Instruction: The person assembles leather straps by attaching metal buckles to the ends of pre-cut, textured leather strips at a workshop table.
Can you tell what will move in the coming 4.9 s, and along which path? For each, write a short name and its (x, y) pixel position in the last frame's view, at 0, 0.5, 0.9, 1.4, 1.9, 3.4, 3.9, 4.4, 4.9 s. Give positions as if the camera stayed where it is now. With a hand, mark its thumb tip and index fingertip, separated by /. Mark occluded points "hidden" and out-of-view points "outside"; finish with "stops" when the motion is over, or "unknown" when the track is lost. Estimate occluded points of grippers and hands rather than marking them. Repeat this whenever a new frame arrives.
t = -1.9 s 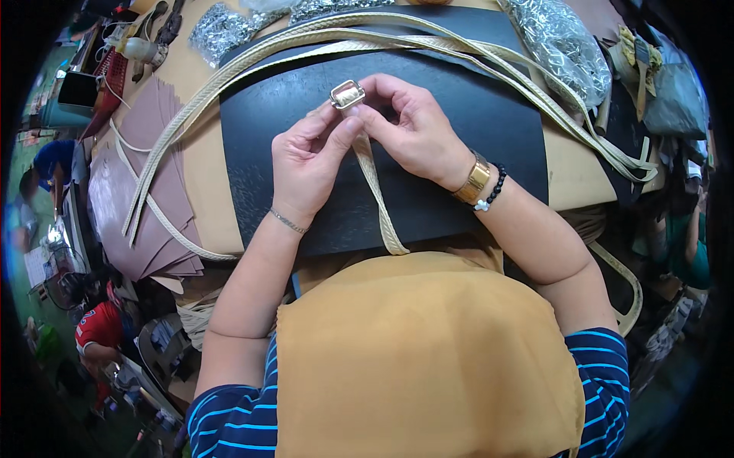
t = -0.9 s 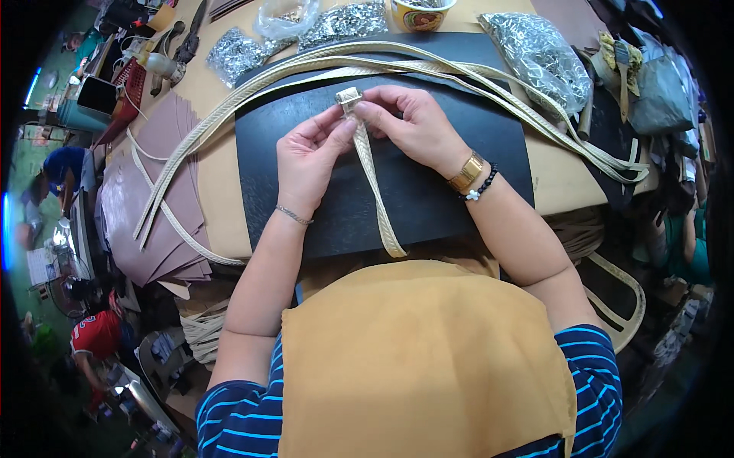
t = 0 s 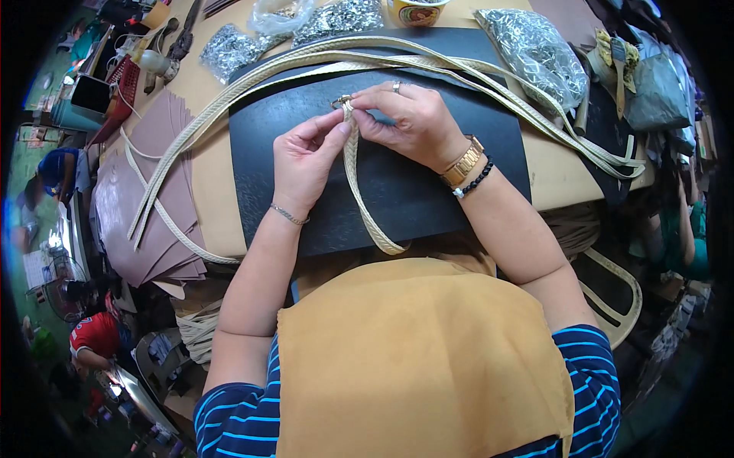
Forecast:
cream braided leather strap with buckle: (358, 200) (355, 203) (355, 204) (393, 196) (392, 189) (401, 190) (407, 201) (402, 193) (411, 199)
rectangular metal buckle: (343, 102) (342, 101) (340, 102) (341, 105) (335, 111) (331, 124) (336, 124) (340, 112) (362, 102)
left hand: (346, 127)/(347, 110) (344, 125)/(345, 109) (343, 124)/(343, 109) (344, 125)/(342, 107) (313, 117)/(322, 109) (316, 113)/(314, 95) (326, 138)/(316, 128) (336, 124)/(331, 98) (384, 151)/(342, 86)
right hand: (358, 118)/(360, 105) (360, 113)/(357, 100) (359, 108)/(356, 98) (354, 117)/(345, 102) (347, 122)/(339, 116) (345, 130)/(339, 130) (353, 130)/(342, 111) (354, 122)/(347, 102) (371, 115)/(365, 99)

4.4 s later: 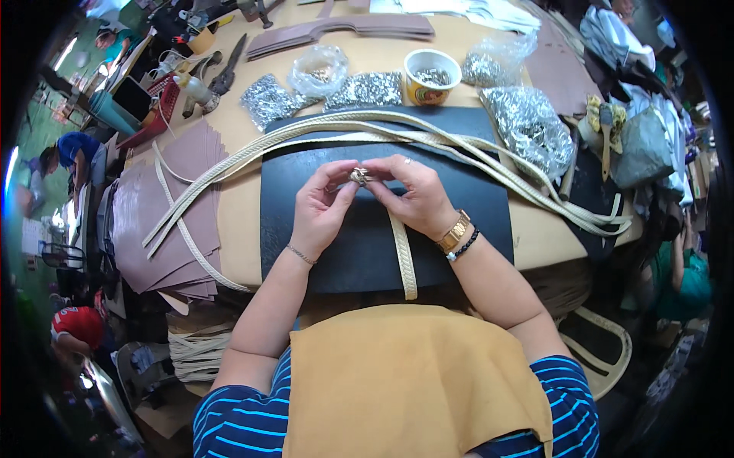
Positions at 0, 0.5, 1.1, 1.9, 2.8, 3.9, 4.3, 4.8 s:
cream braided leather strap with buckle: (403, 247) (410, 253) (373, 260) (285, 221) (269, 201) stops
rectangular metal buckle: (360, 175) (379, 169) (671, 222) (381, 122) (370, 139) (369, 143) (368, 145) (371, 136)
left hand: (355, 185)/(354, 163) (392, 211)/(364, 153) (191, 284)/(202, 276) (387, 156)/(378, 122) (366, 151)/(365, 131) (368, 153)/(366, 133) (364, 153)/(362, 135) (365, 147)/(365, 131)
right hand: (371, 185)/(367, 169) (385, 181)/(381, 167) (671, 220)/(665, 218) (386, 135)/(389, 124) (382, 138)/(381, 135) (380, 155)/(379, 142) (376, 164)/(378, 155) (379, 156)/(377, 145)

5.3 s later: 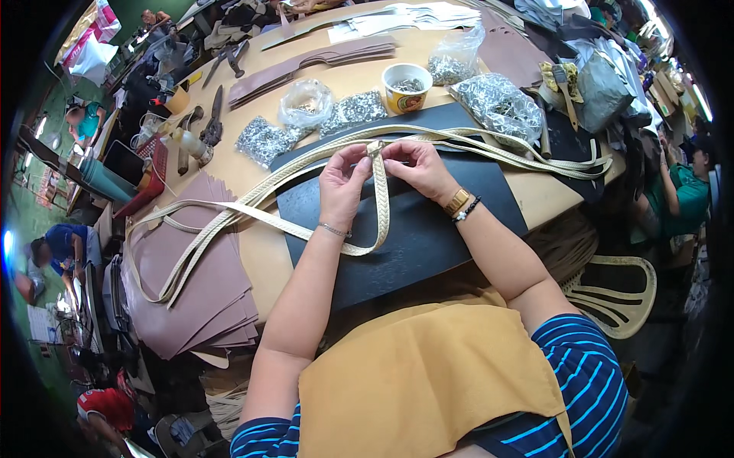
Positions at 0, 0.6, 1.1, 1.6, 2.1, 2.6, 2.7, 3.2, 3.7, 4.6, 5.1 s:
rectangular metal buckle: (375, 148) (365, 150) (368, 151) (367, 152) (376, 156) (384, 160) (385, 161) (388, 160) (391, 159) (382, 156) (364, 146)
left hand: (369, 159)/(364, 146) (367, 158)/(354, 147) (367, 158)/(351, 146) (368, 159)/(353, 146) (376, 166)/(365, 148) (382, 164)/(381, 153) (380, 169)/(380, 163) (382, 171)/(380, 167) (388, 167)/(386, 148) (380, 166)/(377, 149) (364, 158)/(350, 135)
right hand: (384, 164)/(379, 157) (388, 157)/(385, 149) (380, 162)/(381, 155) (379, 164)/(380, 155) (383, 170)/(386, 166) (350, 142)/(354, 136) (305, 140)/(306, 133) (271, 134)/(270, 129) (356, 103)/(356, 100) (313, 108)/(313, 105) (382, 152)/(377, 145)

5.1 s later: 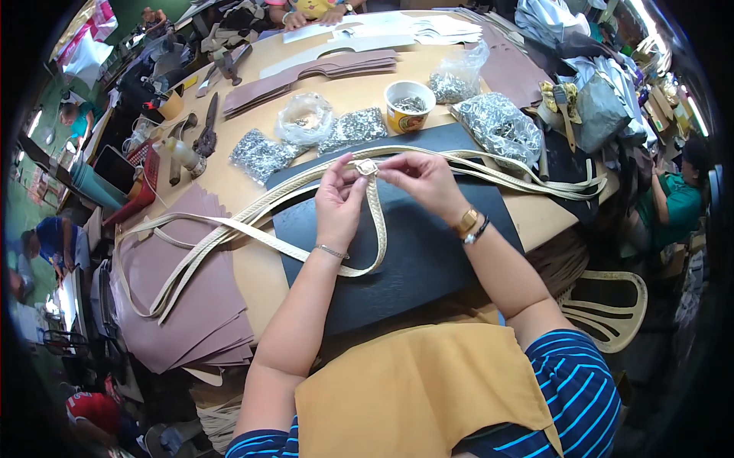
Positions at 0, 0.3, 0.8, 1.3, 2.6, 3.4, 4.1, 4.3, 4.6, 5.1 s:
cream braided leather strap with buckle: (296, 252) (301, 252) (303, 250) (302, 248) (303, 254) (293, 250) (298, 251) (299, 251) (308, 254) (310, 256)
rectangular metal buckle: (366, 167) (369, 169) (373, 171) (375, 173) (377, 176) (361, 170) (384, 188) (407, 215) (415, 225) (417, 229)
left hand: (366, 178)/(351, 154) (366, 183)/(347, 156) (371, 190)/(356, 167) (366, 184)/(351, 160) (378, 190)/(375, 183) (363, 178)/(359, 171) (372, 193)/(374, 188) (392, 216)/(396, 215) (398, 226)/(406, 225) (401, 229)/(405, 229)
right hand: (385, 174)/(380, 167) (378, 187)/(376, 180) (384, 182)/(385, 174) (389, 184)/(391, 171) (385, 185)/(391, 172) (361, 125)/(360, 123) (377, 162)/(373, 157) (407, 202)/(400, 196) (421, 218)/(415, 211) (427, 221)/(417, 218)

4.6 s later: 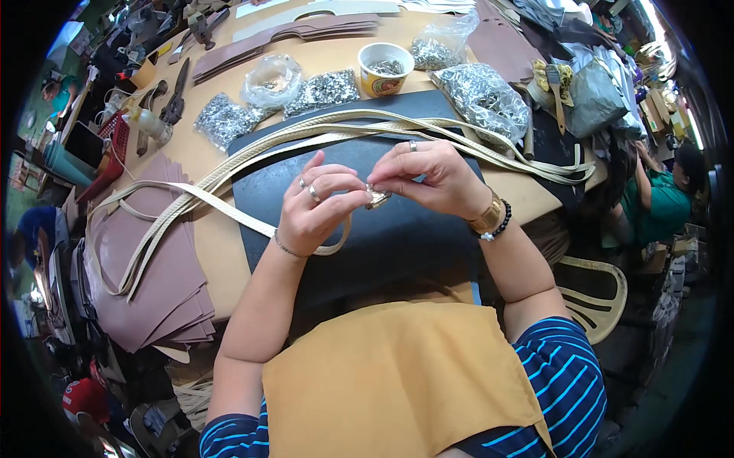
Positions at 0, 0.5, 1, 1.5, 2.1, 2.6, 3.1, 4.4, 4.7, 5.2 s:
cream braided leather strap with buckle: (259, 227) (260, 229) (262, 230) (263, 231) (320, 202) (244, 338) (209, 362) hidden hidden hidden
rectangular metal buckle: (377, 197) (379, 202) (365, 182) (368, 158) (506, 88) (541, 52) hidden hidden hidden hidden
cream braided leather strap: hidden hidden hidden hidden hidden hidden hidden (305, 144) (337, 138) (332, 168)
left hand: (360, 197)/(367, 196) (362, 200)/(367, 201) (357, 187)/(354, 176) (352, 171)/(352, 163) (301, 227)/(292, 221) (172, 420)/(167, 414) (255, 410)/(247, 401) (198, 258)/(200, 244) (326, 155)/(326, 141) (302, 171)/(300, 167)
right hand: (385, 189)/(378, 181) (390, 193)/(378, 189) (373, 188)/(364, 169) (369, 170)/(360, 153) (502, 99)/(487, 92) (540, 57)/(531, 53) (136, 244)/(129, 229) (355, 143)/(353, 131) (360, 144)/(356, 132) (364, 151)/(368, 155)

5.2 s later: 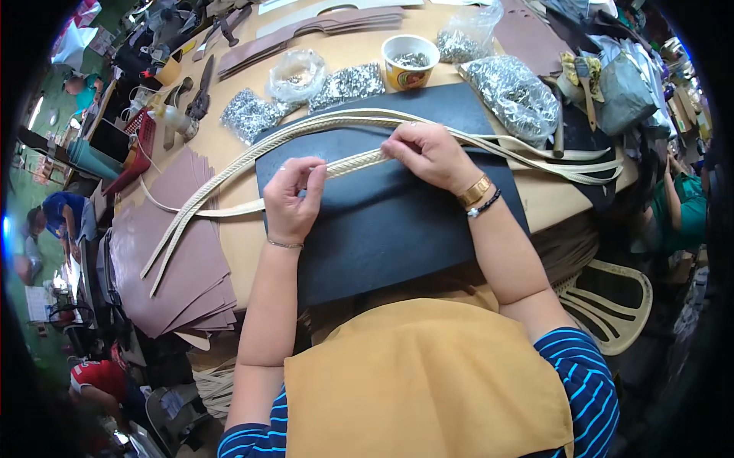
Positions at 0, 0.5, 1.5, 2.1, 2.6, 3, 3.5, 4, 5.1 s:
cream braided leather strap: (356, 163) (361, 166) (354, 167) (363, 221) (260, 158) (277, 149) (293, 140) (293, 138) (280, 172)
left hand: (325, 165)/(323, 162) (339, 176)/(335, 166) (341, 179)/(335, 175) (221, 249)/(220, 245) (374, 246)/(373, 228) (367, 238)/(367, 225) (367, 233)/(367, 223) (367, 232)/(368, 231) (376, 248)/(357, 216)
right hand: (389, 146)/(393, 149) (388, 149)/(393, 149) (382, 167)/(390, 161) (474, 196)/(476, 198) (416, 228)/(416, 214) (427, 231)/(424, 212) (427, 225)/(426, 213) (425, 219)/(425, 220) (385, 218)/(369, 217)

